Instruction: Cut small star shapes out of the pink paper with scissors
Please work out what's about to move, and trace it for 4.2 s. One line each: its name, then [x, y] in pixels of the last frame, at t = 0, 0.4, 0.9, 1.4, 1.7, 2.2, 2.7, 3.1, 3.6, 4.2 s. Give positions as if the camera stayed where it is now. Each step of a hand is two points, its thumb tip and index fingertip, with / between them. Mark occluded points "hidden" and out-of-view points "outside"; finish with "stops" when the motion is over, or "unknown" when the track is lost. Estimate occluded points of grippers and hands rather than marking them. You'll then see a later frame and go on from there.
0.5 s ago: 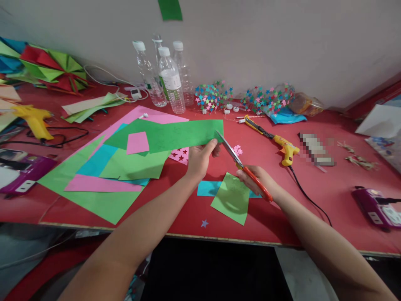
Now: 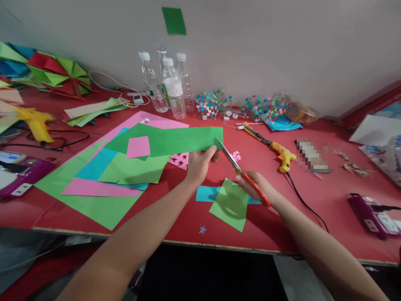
green paper strip: [186, 140] [186, 140] [187, 141] [187, 141] [187, 140] [186, 145] [189, 156] [194, 160] [184, 147] [183, 147]
left hand: [215, 146]/[216, 154] [215, 146]/[217, 154] [215, 146]/[216, 154] [215, 146]/[217, 154] [214, 145]/[216, 152] [213, 147]/[214, 159] [216, 145]/[219, 160] [217, 146]/[219, 166] [212, 146]/[215, 157] [212, 146]/[213, 158]
right hand: [232, 178]/[243, 187] [231, 179]/[244, 186] [231, 179]/[244, 186] [231, 179]/[244, 186] [232, 177]/[244, 185] [238, 178]/[244, 188] [234, 175]/[240, 188] [233, 176]/[235, 190] [233, 177]/[240, 188] [232, 177]/[240, 189]

